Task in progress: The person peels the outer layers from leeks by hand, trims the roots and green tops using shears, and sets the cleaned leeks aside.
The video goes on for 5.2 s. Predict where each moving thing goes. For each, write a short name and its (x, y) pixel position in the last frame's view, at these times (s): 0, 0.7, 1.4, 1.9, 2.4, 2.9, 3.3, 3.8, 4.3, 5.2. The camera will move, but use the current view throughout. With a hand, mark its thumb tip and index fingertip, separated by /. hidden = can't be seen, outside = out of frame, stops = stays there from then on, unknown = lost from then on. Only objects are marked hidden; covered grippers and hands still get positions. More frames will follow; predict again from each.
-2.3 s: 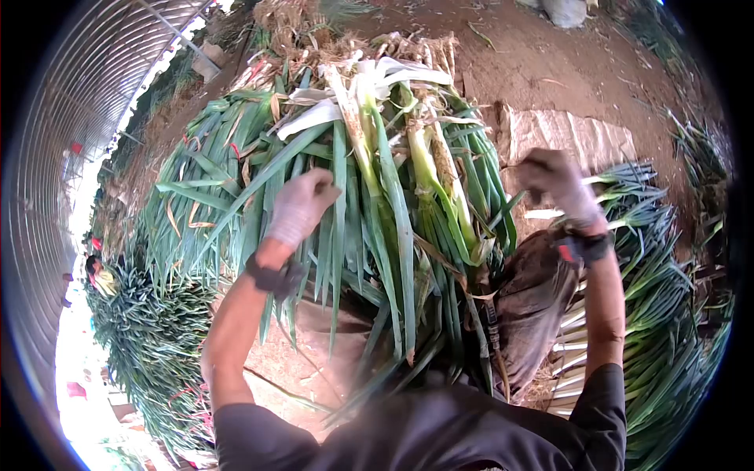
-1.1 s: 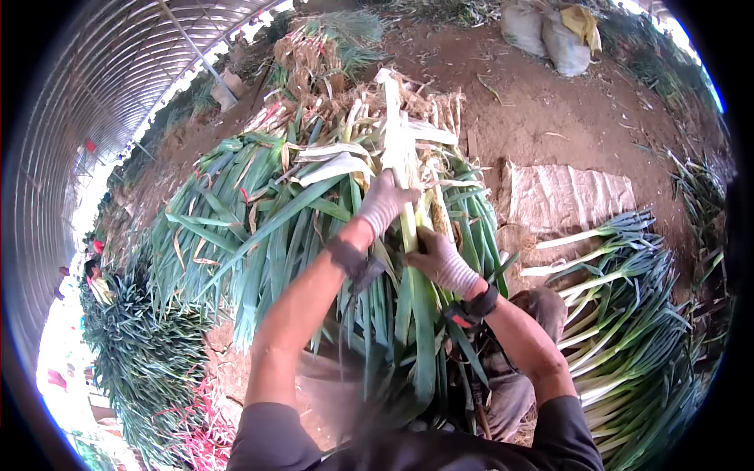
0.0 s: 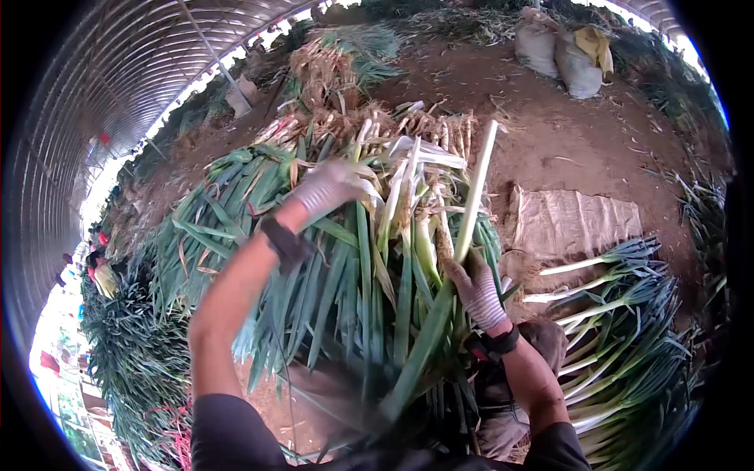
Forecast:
leek with long white stalk: (458, 257) (417, 270) (527, 221) (600, 360) hidden hidden hidden hidden hidden hidden
thick leek with mottled skin: (444, 245) (444, 245) (444, 245) (444, 245) (444, 245) (444, 245) (444, 245) (444, 245) (444, 245) (448, 275)
leek with curved pale stalk: (425, 253) (425, 253) (425, 253) (425, 253) (425, 253) (425, 253) (425, 253) (425, 253) (425, 253) (424, 279)
bunch of peeled leek skins: hidden hidden (362, 187) (362, 187) (378, 189) (380, 318) (334, 72) hidden hidden hidden
long leaf with white sheath: (323, 209) (323, 209) (323, 209) (323, 209) (323, 209) (323, 209) (323, 209) (380, 182) (344, 93) hidden
left hand: (372, 195)/(368, 173) (421, 213)/(426, 211) (364, 213)/(354, 181) (432, 242)/(392, 192) (395, 212)/(380, 194) (357, 292)/(368, 286) (379, 115)/(366, 86) (397, 177)/(395, 174) (332, 67)/(336, 72) (436, 305)/(412, 284)
right hand: (448, 264)/(453, 254) (462, 253)/(468, 233) (620, 234)/(629, 229) (571, 365)/(571, 372) (547, 298)/(545, 282) (503, 299)/(496, 294) (509, 299)/(504, 297) (492, 301)/(490, 298) (474, 305)/(473, 305) (454, 283)/(465, 272)

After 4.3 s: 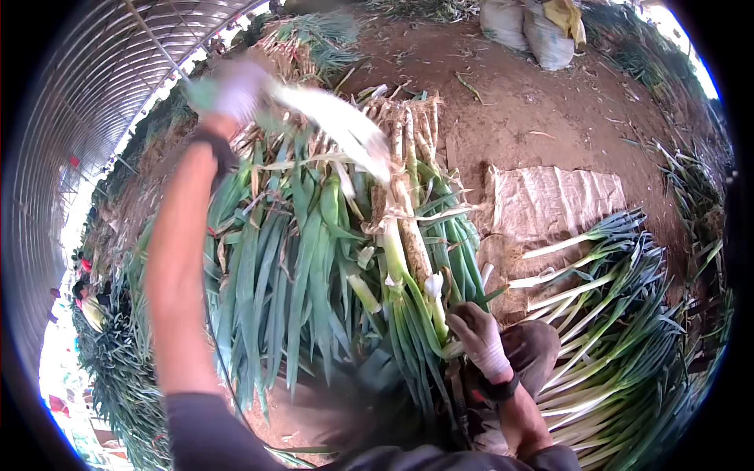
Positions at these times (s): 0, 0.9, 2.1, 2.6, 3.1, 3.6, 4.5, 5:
thick leek with mottled skin: (417, 259) (426, 267) (391, 278) (394, 303) (427, 292) (394, 307) (407, 306) (390, 317)
leek with curved pale stalk: (396, 261) (399, 281) (353, 300) stops
peeled white sheath with green leaf: hidden hidden hidden (268, 207) (293, 304) (248, 254) stops
left hand: (267, 68)/(273, 72) (413, 315)/(385, 294) (357, 233)/(353, 223) (241, 152)/(235, 155) (310, 220)/(311, 215) (342, 210)/(338, 194) (366, 257)/(377, 253) (363, 210)/(380, 217)
right hand: (451, 318)/(451, 316) (430, 288)/(441, 275) (378, 322)/(398, 275) (396, 352)/(409, 320) (420, 329)/(428, 303) (398, 353)/(404, 321) (448, 269)/(442, 273) (445, 198)/(383, 168)

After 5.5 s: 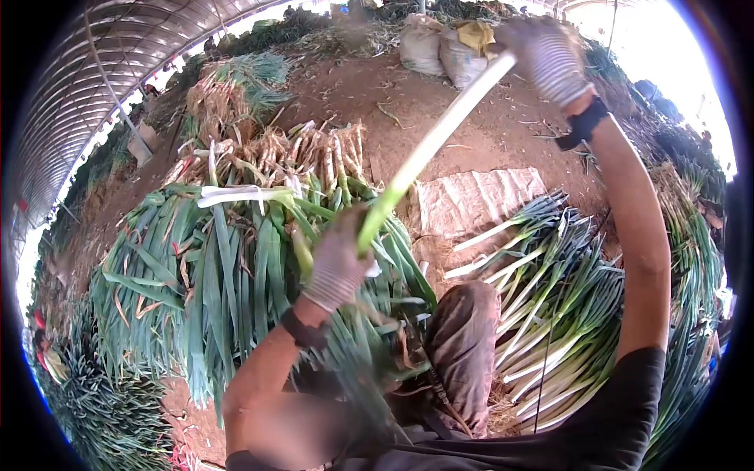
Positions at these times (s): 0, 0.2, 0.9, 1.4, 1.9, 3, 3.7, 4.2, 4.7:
thick leek with mottled skin: (386, 205) (441, 84) (544, 283) hidden hidden hidden hidden hidden hidden
leek with curved pale stalk: (303, 253) (303, 253) (302, 256) (332, 248) (349, 234) (352, 223) (423, 198) (407, 180) (386, 223)
peeled white sheath with green leaf: (277, 195) (277, 195) (277, 195) (277, 195) (277, 195) (262, 180) (314, 248) hidden hidden
left hand: (368, 246)/(363, 207) (309, 239)/(293, 223) (323, 261)/(305, 259) (345, 261)/(344, 251) (345, 263)/(339, 262) (249, 163)/(245, 159) (293, 227)/(290, 230) (356, 122)/(358, 136) (147, 125)/(150, 128)
right hand: (506, 38)/(502, 27) (602, 78)/(604, 67) (527, 287)/(530, 291) (341, 244)/(343, 244) (344, 241)/(336, 245) (345, 272)/(342, 264) (410, 204)/(399, 209) (372, 239)/(366, 243) (365, 256)/(359, 255)

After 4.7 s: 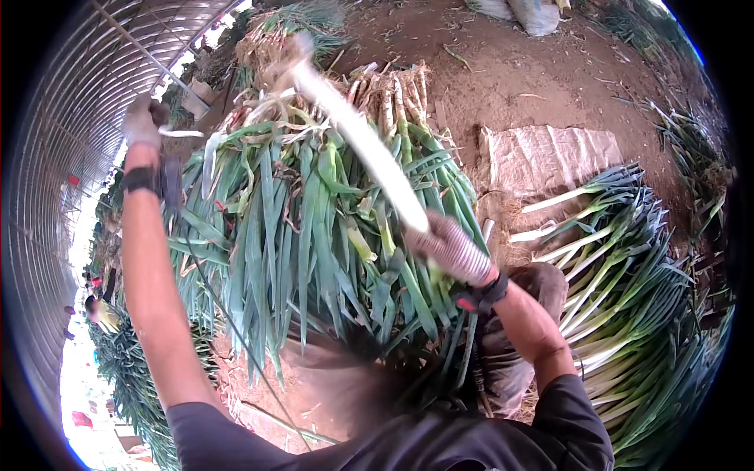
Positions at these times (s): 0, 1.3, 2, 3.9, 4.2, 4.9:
leek with curved pale stalk: (415, 221) (628, 175) hidden hidden hidden hidden
bunch of loose leaves and peels: hidden (233, 127) (256, 123) (311, 140) (307, 157) (310, 135)
left hand: (169, 95)/(174, 97) (283, 154)/(255, 118) (255, 144)/(240, 126) (310, 145)/(313, 141) (285, 150)/(286, 144) (296, 147)/(287, 131)
right hand: (412, 228)/(406, 224) (630, 225)/(637, 219) unknown

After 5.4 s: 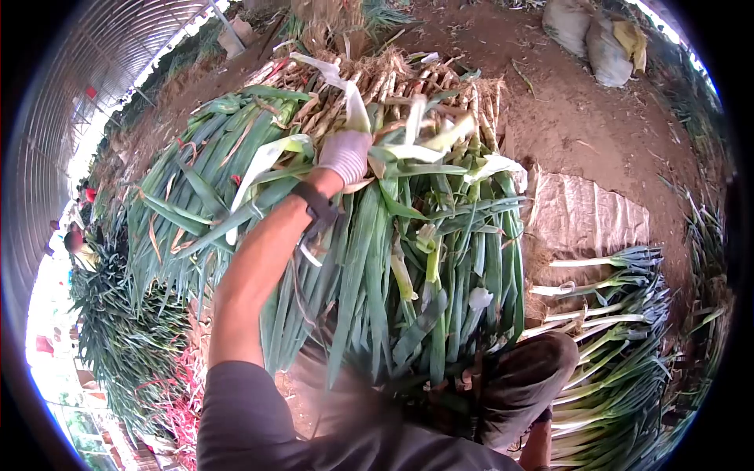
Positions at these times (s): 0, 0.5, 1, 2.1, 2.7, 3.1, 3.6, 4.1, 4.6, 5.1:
bunch of loose leaves and peels: (377, 153) (366, 233) (394, 424) hidden hidden hidden hidden hidden hidden hidden
long-nozzled trimming tool with hose: hidden hidden hidden (486, 391) (485, 387) (570, 338) (425, 360) (433, 318) (461, 248) (477, 259)
leek with broad green leaves: hidden hidden hidden hidden hidden hidden (396, 189) (396, 189) (410, 172) (434, 230)
left hand: (363, 153)/(362, 149) (355, 250)/(358, 232) (356, 445)/(381, 433) (335, 301)/(351, 293) (425, 395)/(432, 388) (445, 410)/(454, 392) (424, 347)/(428, 343) (437, 326)/(432, 316) (407, 201)/(400, 182) (438, 255)/(414, 223)

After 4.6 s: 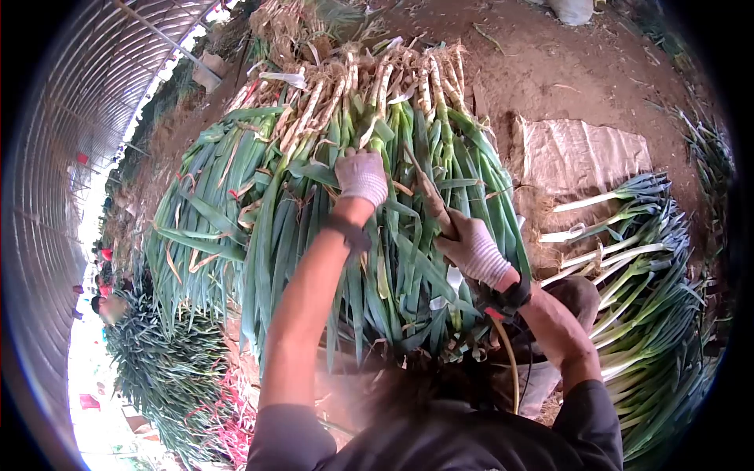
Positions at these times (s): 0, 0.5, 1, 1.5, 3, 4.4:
long-nozzled trimming tool with hose: (435, 203) (453, 209) (457, 316) (454, 296) (470, 257) (459, 227)
leek with broad green leaves: (375, 147) (410, 194) (422, 251) (418, 247) (425, 224) (447, 238)
slender unpeeled leek: hidden hidden hidden hidden (361, 145) (343, 166)
left hand: (379, 174)/(370, 159) (422, 217)/(394, 194) (430, 268)/(408, 247) (430, 269)/(407, 250) (426, 253)/(422, 248) (333, 193)/(329, 177)
right hand: (439, 246)/(445, 234) (455, 248)/(462, 231) (458, 349)/(472, 330) (460, 320)/(468, 307) (476, 296)/(483, 279) (456, 274)/(463, 253)

